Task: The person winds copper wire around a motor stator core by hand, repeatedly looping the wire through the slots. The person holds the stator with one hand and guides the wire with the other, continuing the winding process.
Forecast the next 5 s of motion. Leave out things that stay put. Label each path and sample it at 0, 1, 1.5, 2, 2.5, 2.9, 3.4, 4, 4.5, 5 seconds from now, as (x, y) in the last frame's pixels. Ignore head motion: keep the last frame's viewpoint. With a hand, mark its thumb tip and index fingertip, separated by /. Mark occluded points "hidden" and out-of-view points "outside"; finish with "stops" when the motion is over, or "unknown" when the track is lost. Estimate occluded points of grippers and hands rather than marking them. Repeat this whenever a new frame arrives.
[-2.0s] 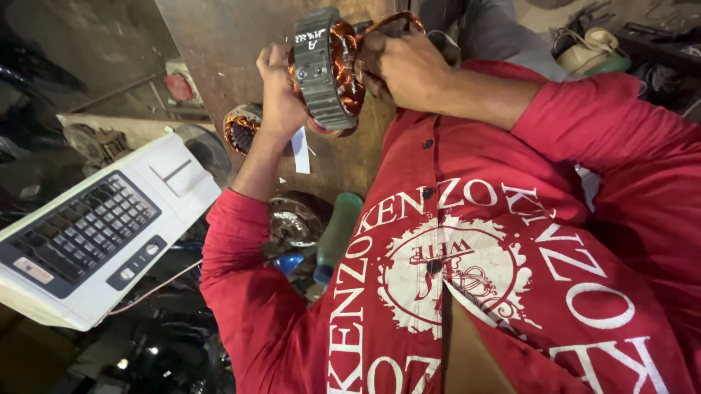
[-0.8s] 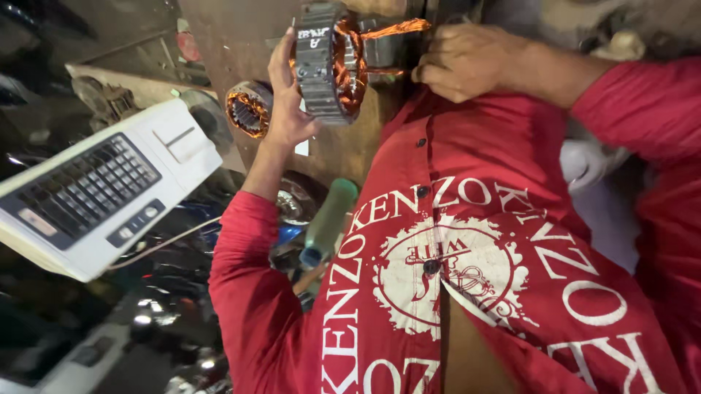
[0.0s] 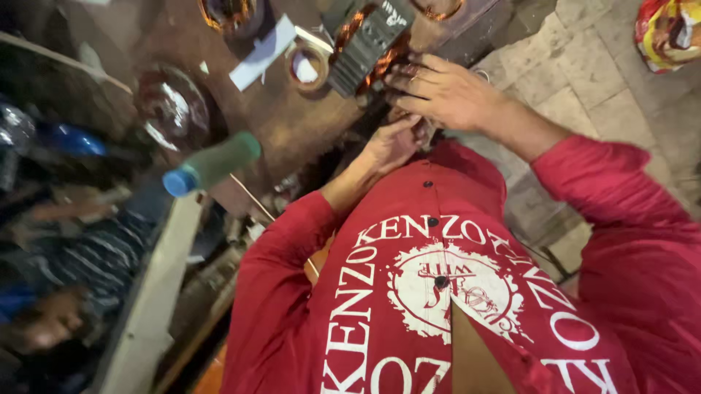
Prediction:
grey stator core with copper windings: (368, 46) (380, 44) (382, 29) (402, 36) (401, 34) (406, 37) (422, 36) (436, 33) (431, 39) (433, 41)
bundle of copper wire: (392, 70) (404, 77) (416, 50) (437, 56) (430, 55) (439, 37) hidden hidden hidden hidden
left hand: (415, 117)/(418, 110) (386, 92)/(386, 77) (374, 18)/(385, 14) (381, 46)/(401, 47) (394, 42)/(405, 40) (404, 27)/(409, 34) (390, 20)/(400, 15) (410, 40)/(421, 17) (403, 13)/outside (400, 28)/(423, 2)
right hand: (426, 120)/(396, 98) (394, 95)/(413, 79) (423, 101)/(421, 87) (434, 107)/(446, 85) (431, 119)/(445, 97) (439, 39)/(460, 27) (446, 52)/(461, 39) (454, 53)/(461, 28) (445, 54)/(455, 38) (436, 57)/(446, 32)

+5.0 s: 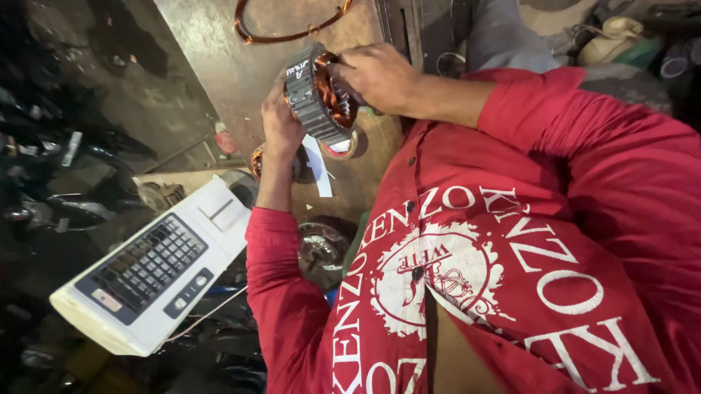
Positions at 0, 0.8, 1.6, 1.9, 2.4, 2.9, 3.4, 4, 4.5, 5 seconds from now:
grey stator core with copper windings: (319, 94) (314, 93) (311, 93) (311, 96) (293, 104) (293, 104) (293, 104) (293, 104) (312, 80) (313, 78)
small white insulation paper piece: hidden hidden hidden hidden hidden hidden (355, 149) (353, 104) hidden hidden
left hand: (313, 98)/(304, 74) (298, 96)/(293, 77) (307, 85)/(290, 48) (301, 90)/(276, 63) (333, 143)/(335, 131) (335, 143)/(336, 130) (356, 147)/(354, 135) (315, 141)/(311, 133) (305, 60)/(290, 32) (316, 78)/(305, 60)
right hand: (348, 82)/(333, 66) (333, 74)/(338, 64) (333, 69)/(339, 64) (337, 58)/(344, 43) (378, 91)/(379, 87) (383, 88)/(382, 83) (359, 160)/(343, 144) (368, 104)/(361, 98) (346, 63)/(352, 59) (352, 60)/(350, 55)

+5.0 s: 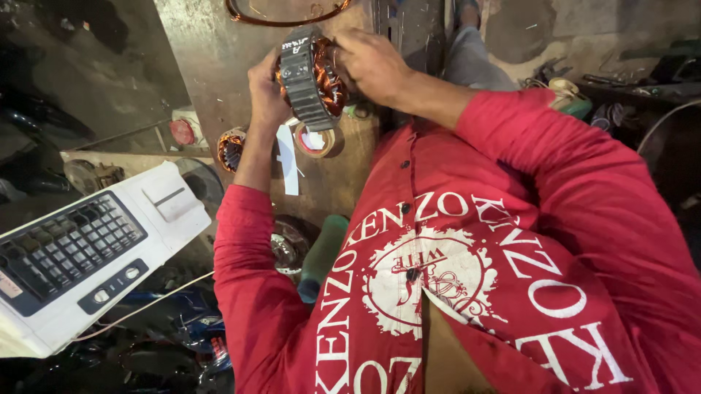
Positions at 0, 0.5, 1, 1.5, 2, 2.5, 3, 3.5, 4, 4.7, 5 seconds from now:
grey stator core with copper windings: (311, 79) (313, 85) (320, 94) (326, 93) (326, 88) (323, 92) (320, 93) (324, 99) stops
left hand: (310, 80)/(302, 60) (313, 80)/(304, 56) (316, 113)/(319, 86) (319, 98)/(319, 75) (327, 108)/(317, 79) (322, 112)/(300, 71) (348, 157)/(306, 96) (349, 143)/(317, 96) (321, 121)/(321, 84) (328, 118)/(330, 92) (332, 111)/(318, 76)
right hand: (349, 70)/(348, 65) (337, 58)/(346, 47) (356, 105)/(342, 88) (353, 93)/(348, 84) (356, 102)/(340, 87) (360, 108)/(353, 95) (366, 112)/(351, 93) (359, 107)/(361, 60) (361, 104)/(353, 55) (359, 103)/(359, 90) (361, 106)/(359, 95)

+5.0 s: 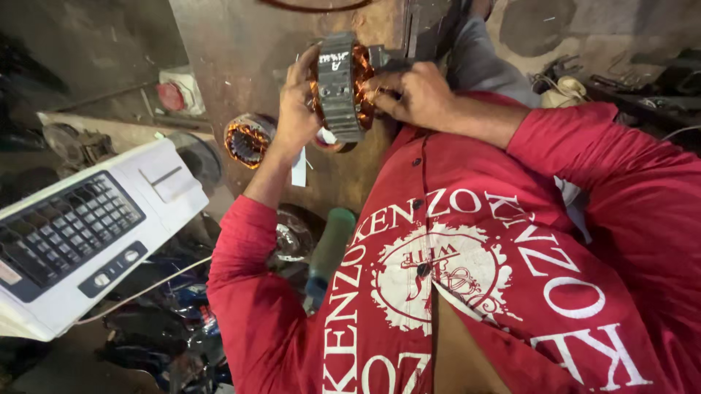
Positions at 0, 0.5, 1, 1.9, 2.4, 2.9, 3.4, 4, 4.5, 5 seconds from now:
grey stator core with copper windings: (342, 88) (343, 92) (342, 91) (345, 85) (347, 84) (348, 81) (338, 87) (321, 104) (313, 86) (313, 86)
left hand: (341, 101)/(329, 64) (346, 110)/(319, 49) (347, 116)/(313, 51) (343, 110)/(315, 59) (340, 108)/(341, 94) (342, 109)/(325, 62) (341, 141)/(337, 129) (345, 130)/(323, 88) (300, 142)/(299, 129) (318, 138)/(317, 129)
right hand: (372, 98)/(371, 86) (368, 104)/(369, 92) (367, 106)/(385, 103) (372, 105)/(386, 104) (368, 100)/(376, 93) (372, 111)/(355, 95) (364, 101)/(361, 95) (374, 119)/(354, 107) (404, 89)/(394, 79) (406, 104)/(391, 95)

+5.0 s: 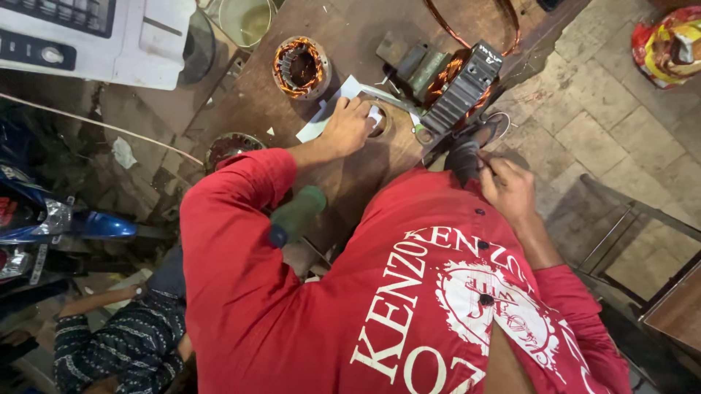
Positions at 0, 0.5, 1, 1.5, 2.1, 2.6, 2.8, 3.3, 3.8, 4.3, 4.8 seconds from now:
grey stator core with copper windings: (462, 90) (462, 90) (462, 90) (462, 90) (462, 90) (465, 102) (464, 104) (450, 109) stops
small white insulation paper piece: hidden hidden hidden (487, 128) (512, 127) (504, 126) (501, 126) (494, 126) (493, 121) stops
left hand: (369, 131)/(373, 124) (391, 129)/(391, 123) (403, 131)/(410, 108) (469, 141)/(469, 126) (438, 96)/(438, 85) (457, 116)/(473, 60) (460, 107)/(466, 55) (459, 112)/(471, 64) (464, 113)/(475, 60) (460, 121)/(472, 61) (457, 119)/(472, 62)
right hand: (485, 167)/(482, 153) (497, 173)/(494, 159) (480, 162)/(484, 150) (469, 151)/(479, 138) (514, 137)/(521, 129) (480, 143)/(482, 120) (488, 141)/(490, 118) (499, 139)/(497, 127) stops

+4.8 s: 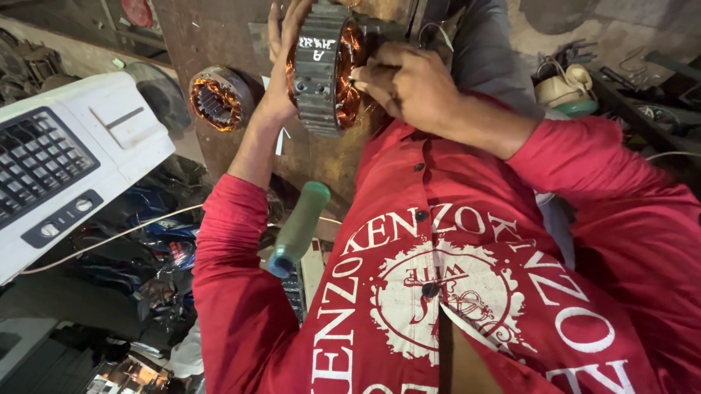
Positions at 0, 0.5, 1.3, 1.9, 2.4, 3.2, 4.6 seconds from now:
grey stator core with copper windings: (324, 70) (328, 73) (319, 75) (321, 85) (328, 76) (337, 54) (329, 54)
left hand: (340, 77)/(309, 5) (339, 73)/(309, 7) (297, 42)/outside (328, 68)/(317, 7) (324, 72)/(300, 25) (313, 47)/(317, 42) (320, 45)/outside
right hand: (370, 88)/(365, 77) (366, 84)/(365, 77) (387, 89)/(362, 70) (385, 100)/(355, 77) (397, 93)/(356, 84) (381, 69)/(358, 66) (362, 42)/(364, 12)

